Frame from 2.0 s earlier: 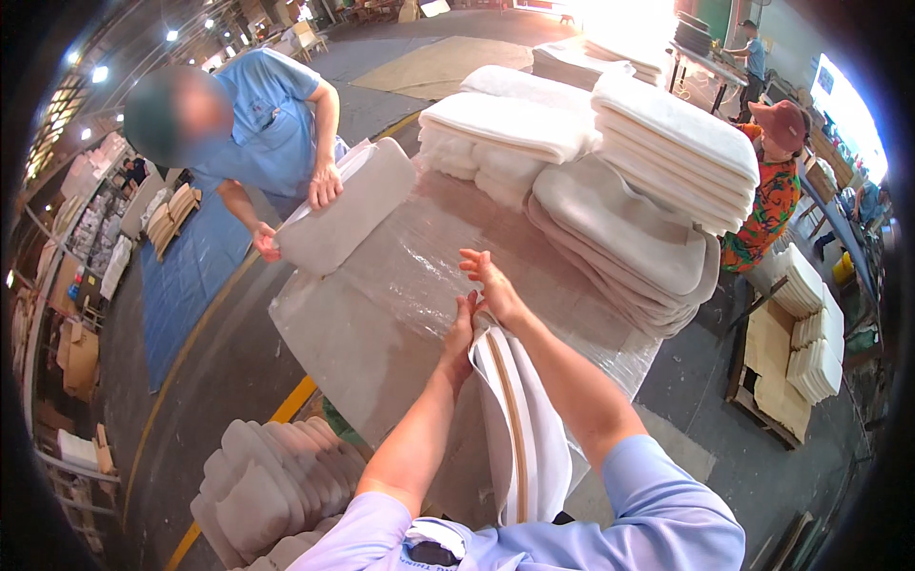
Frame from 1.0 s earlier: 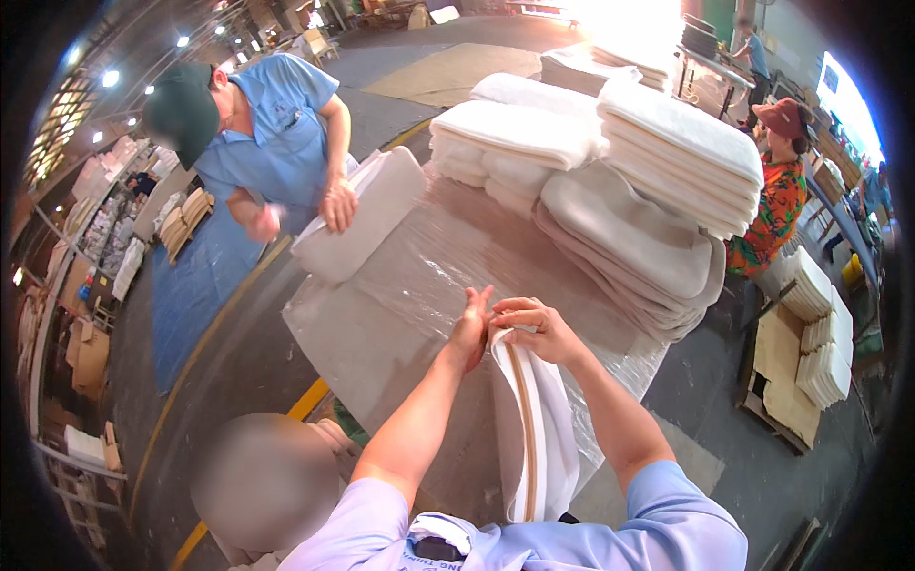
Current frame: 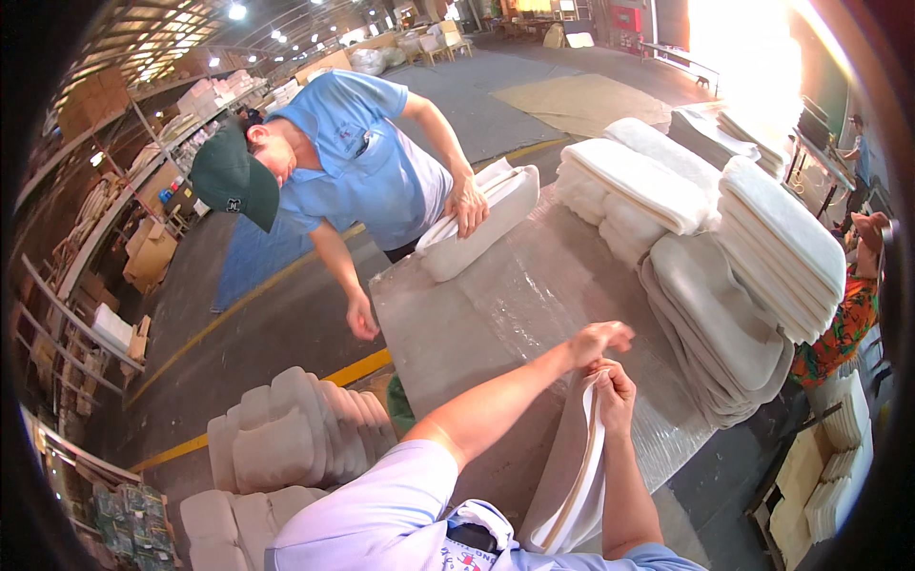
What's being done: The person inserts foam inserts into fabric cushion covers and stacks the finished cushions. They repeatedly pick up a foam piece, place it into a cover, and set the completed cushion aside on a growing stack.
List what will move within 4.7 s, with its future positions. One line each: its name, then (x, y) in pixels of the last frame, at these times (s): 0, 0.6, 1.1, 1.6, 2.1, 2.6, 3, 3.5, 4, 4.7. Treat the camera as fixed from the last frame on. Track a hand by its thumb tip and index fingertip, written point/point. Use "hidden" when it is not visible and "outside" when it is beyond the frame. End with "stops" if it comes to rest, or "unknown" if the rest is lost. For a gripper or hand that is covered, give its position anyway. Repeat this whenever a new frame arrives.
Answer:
light gray fabric cushion with foam insert: (575, 457) (568, 443) (573, 466) (596, 484) (595, 490) (605, 498) (605, 506) (607, 500) (606, 498) (597, 482)
left hand: (632, 328)/(641, 344) (511, 338)/(514, 347) (434, 431)/(446, 431) (501, 524)/(510, 483) (655, 438)/(674, 414) (684, 433)/(689, 430) (673, 428)/(673, 428) (669, 428)/(668, 427) (663, 403)/(661, 409) (705, 380)/(708, 401)
right hand: (607, 372)/(599, 375) (654, 529)/(636, 522) (686, 484)/(662, 469) (709, 424)/(692, 415) (672, 450)/(680, 441) (682, 445)/(675, 450) (672, 440)/(665, 442) (703, 420)/(676, 425) (696, 401)/(670, 420) (724, 400)/(715, 392)

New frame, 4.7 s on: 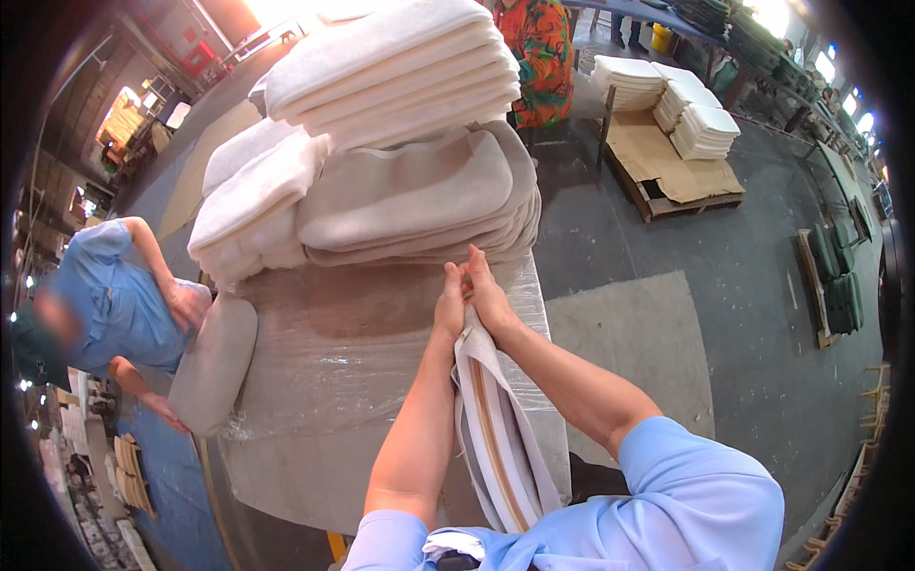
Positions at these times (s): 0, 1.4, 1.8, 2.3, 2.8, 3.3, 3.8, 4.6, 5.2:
light gray fabric cushion with foam insert: (496, 424) (488, 417) (494, 412) (488, 413) (490, 416) (466, 387) (440, 453) (442, 516) (434, 509)
left hand: (446, 260)/(476, 260) (420, 305)/(448, 284) (435, 309)/(461, 290) (429, 312)/(450, 295) (491, 314)/(448, 301) (529, 484)/(383, 395) (487, 475)/(386, 456) outside outside
right hand: (476, 251)/(469, 248) (475, 259)/(438, 290) (476, 271)/(452, 293) (445, 276)/(441, 307) (468, 274)/(451, 302) (453, 205)/(420, 229) (374, 396)/(381, 349) (445, 385)/(444, 391) (472, 339)/(470, 374)

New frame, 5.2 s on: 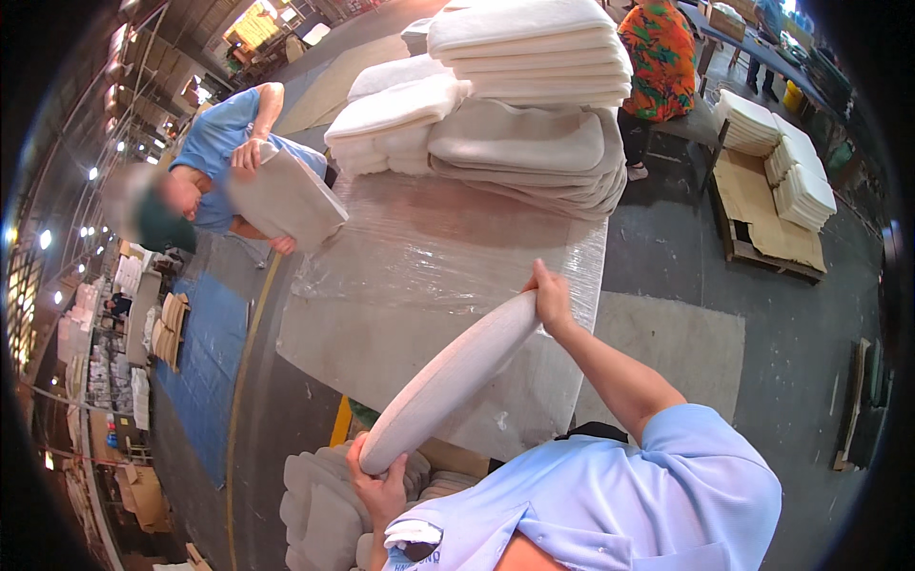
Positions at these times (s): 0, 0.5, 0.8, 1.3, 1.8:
light gray fabric cushion with foam insert: (452, 380) (493, 370) (499, 362) (505, 374) (535, 419)
left hand: (408, 459)/(372, 433) (465, 443)/(440, 415) (460, 438)/(436, 411) (460, 444)/(438, 417) (486, 457)/(482, 433)
right hand: (538, 258)/(527, 290) (573, 264)/(550, 299) (577, 266)/(551, 299) (574, 282)/(563, 304) (552, 355)/(560, 344)

